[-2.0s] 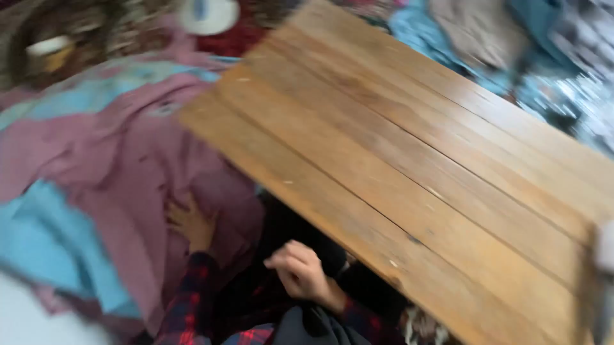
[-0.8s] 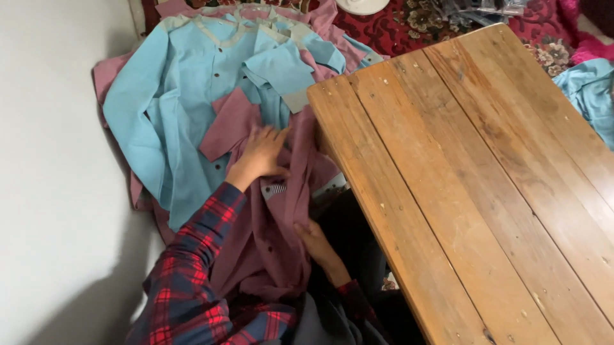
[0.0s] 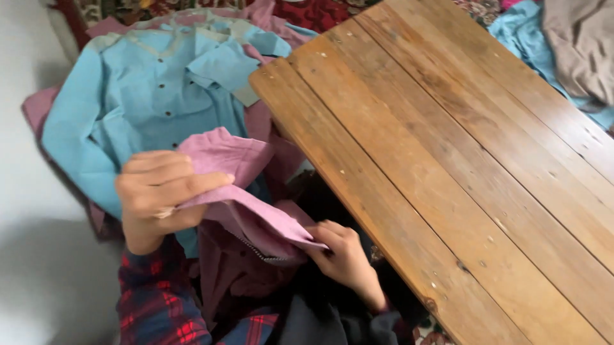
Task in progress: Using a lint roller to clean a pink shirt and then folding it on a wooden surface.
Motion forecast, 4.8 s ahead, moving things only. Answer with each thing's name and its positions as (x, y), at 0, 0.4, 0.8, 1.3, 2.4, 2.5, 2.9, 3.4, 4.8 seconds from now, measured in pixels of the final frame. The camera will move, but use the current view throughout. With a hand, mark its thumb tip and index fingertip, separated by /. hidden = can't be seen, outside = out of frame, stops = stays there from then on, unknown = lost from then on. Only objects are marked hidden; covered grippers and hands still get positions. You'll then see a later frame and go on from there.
pink short-sleeved shirt: (245, 225) (334, 229) (458, 223) (451, 226) stops
lint roller: outside outside outside outside (529, 264) (595, 290) outside outside outside
left hand: (223, 202)/(230, 177) (343, 139)/(344, 143) (593, 110)/(550, 84) (524, 139)/(511, 131) (499, 125)/(513, 124) (497, 127)/(512, 126) (496, 127)/(514, 125) (501, 125)/(509, 127) (511, 119)/(506, 124)
right hand: (309, 247)/(306, 235) outside outside outside (517, 328)/(543, 302) outside outside outside outside

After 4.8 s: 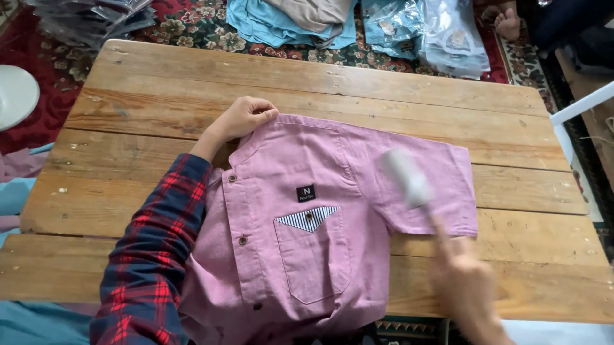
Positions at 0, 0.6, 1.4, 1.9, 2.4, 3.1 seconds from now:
pink short-sleeved shirt: (305, 225) (308, 226) (302, 227) (304, 225) (300, 226) (312, 238)
lint roller: (413, 187) (460, 155) (388, 185) (420, 197) (521, 202) (418, 228)
left hand: (273, 114)/(275, 119) (272, 117)/(275, 119) (270, 117)/(272, 119) (272, 114)/(272, 117) (275, 120)/(273, 117) (402, 144)/(398, 132)
right hand: (438, 243)/(437, 208) (471, 198)/(479, 171) (416, 235)/(413, 213) (438, 250)/(439, 228) (533, 266)/(512, 234) (388, 280)/(383, 252)

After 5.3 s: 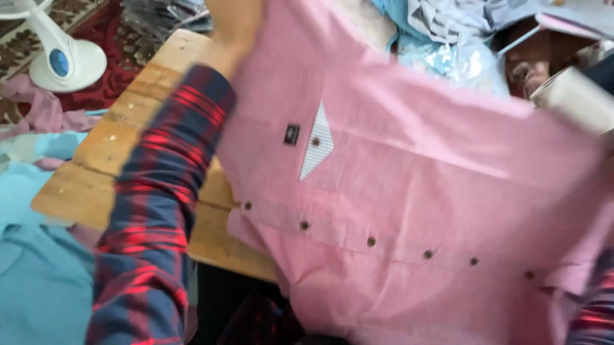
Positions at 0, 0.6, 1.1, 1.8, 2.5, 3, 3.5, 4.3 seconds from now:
pink short-sleeved shirt: (393, 201) (410, 197) (418, 206) (393, 196) (372, 194) (379, 206) (379, 195) (378, 197)
lint roller: (580, 103) (545, 125) (402, 129) (353, 100) (290, 110) (406, 177) (396, 205) (390, 208)
left hand: outside (255, 126)/(236, 126) (302, 173)/(296, 129) (267, 163)/(255, 156) (238, 129)/(236, 128) (228, 144)/(227, 142) (227, 141)/(223, 139) (224, 143)/(219, 143)
right hand: (584, 170)/(580, 156) (545, 164)/(559, 161) (422, 150)/(421, 139) (371, 123)/(371, 110) (321, 124)/(313, 117) (436, 194)/(423, 182) (434, 213)/(412, 196) (426, 223)/(421, 202)

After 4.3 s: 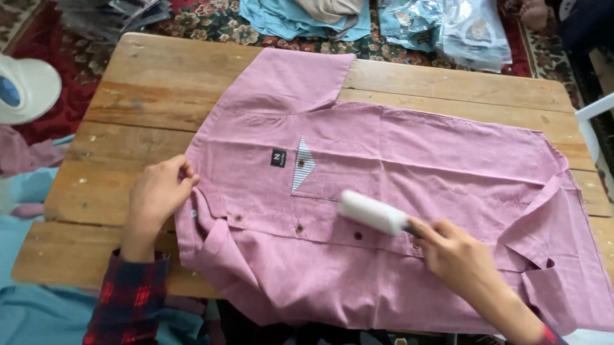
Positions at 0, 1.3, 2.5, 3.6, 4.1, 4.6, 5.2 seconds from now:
pink short-sleeved shirt: (369, 206) (370, 211) (382, 207) (383, 210) (381, 210) (380, 212) (376, 212)
lint roller: (383, 218) (555, 229) outside (595, 247) (529, 215) (395, 211) (424, 161)
left hand: (193, 181)/(188, 181) (202, 185)/(193, 188) (208, 191)/(201, 193) stops
right hand: (423, 230)/(414, 208) (548, 263)/(583, 271) outside (588, 298)/(604, 283) (542, 267)/(551, 249) (439, 244)/(431, 214) (452, 201)/(451, 178)

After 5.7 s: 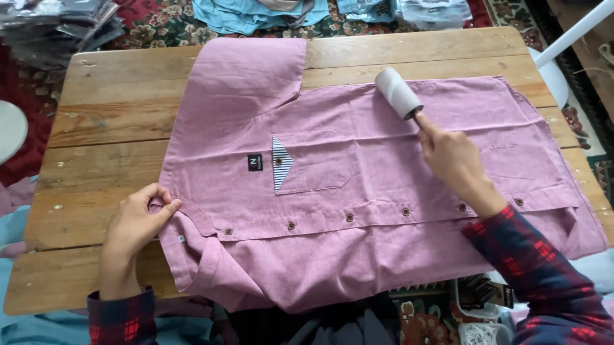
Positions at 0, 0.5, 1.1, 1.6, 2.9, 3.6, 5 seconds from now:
pink short-sleeved shirt: (355, 190) (357, 184) (352, 189) (358, 197) (362, 156) (357, 156) (348, 144)
lint roller: (404, 102) (518, 131) (524, 149) (574, 152) (436, 153) (488, 137) (411, 158)
left hand: (178, 205)/(168, 209) (182, 203)/(174, 206) (167, 198)/(151, 185) (193, 244)/(194, 221) (192, 189)/(180, 153) (207, 174)/(209, 160) (207, 183)/(206, 153)
right hand: (422, 136)/(419, 116) (526, 175)/(529, 156) (528, 199)/(545, 174) (561, 195)/(592, 201) (464, 192)/(472, 162) (515, 186)/(524, 164) (438, 204)/(441, 175)

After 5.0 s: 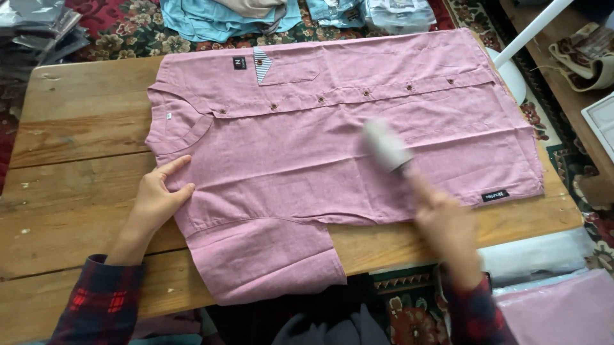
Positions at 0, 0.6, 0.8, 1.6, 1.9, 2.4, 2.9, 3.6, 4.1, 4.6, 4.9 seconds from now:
lint roller: (392, 154) (361, 161) (495, 123) (448, 138) (402, 138) (468, 149) (203, 196) (247, 183) (202, 240) (502, 177) (354, 193)
left hand: (189, 189)/(188, 158) (196, 191)/(195, 158) (193, 192)/(192, 161) (183, 196)/(186, 164) (187, 192)/(190, 161) (178, 192)/(182, 161) (166, 177)/(137, 153) (158, 172)/(162, 171) (166, 191)/(157, 178) (168, 191)/(159, 182) (168, 195)/(157, 184)
right hand: (421, 198)/(422, 170) (404, 200)/(390, 168) (507, 159)/(507, 142) (467, 183)/(469, 162) (400, 189)/(404, 188) (447, 188)/(460, 166) (247, 244)/(225, 210) (284, 237)/(270, 197) (262, 276)/(240, 247) (491, 219)/(499, 210) (397, 224)/(387, 202)

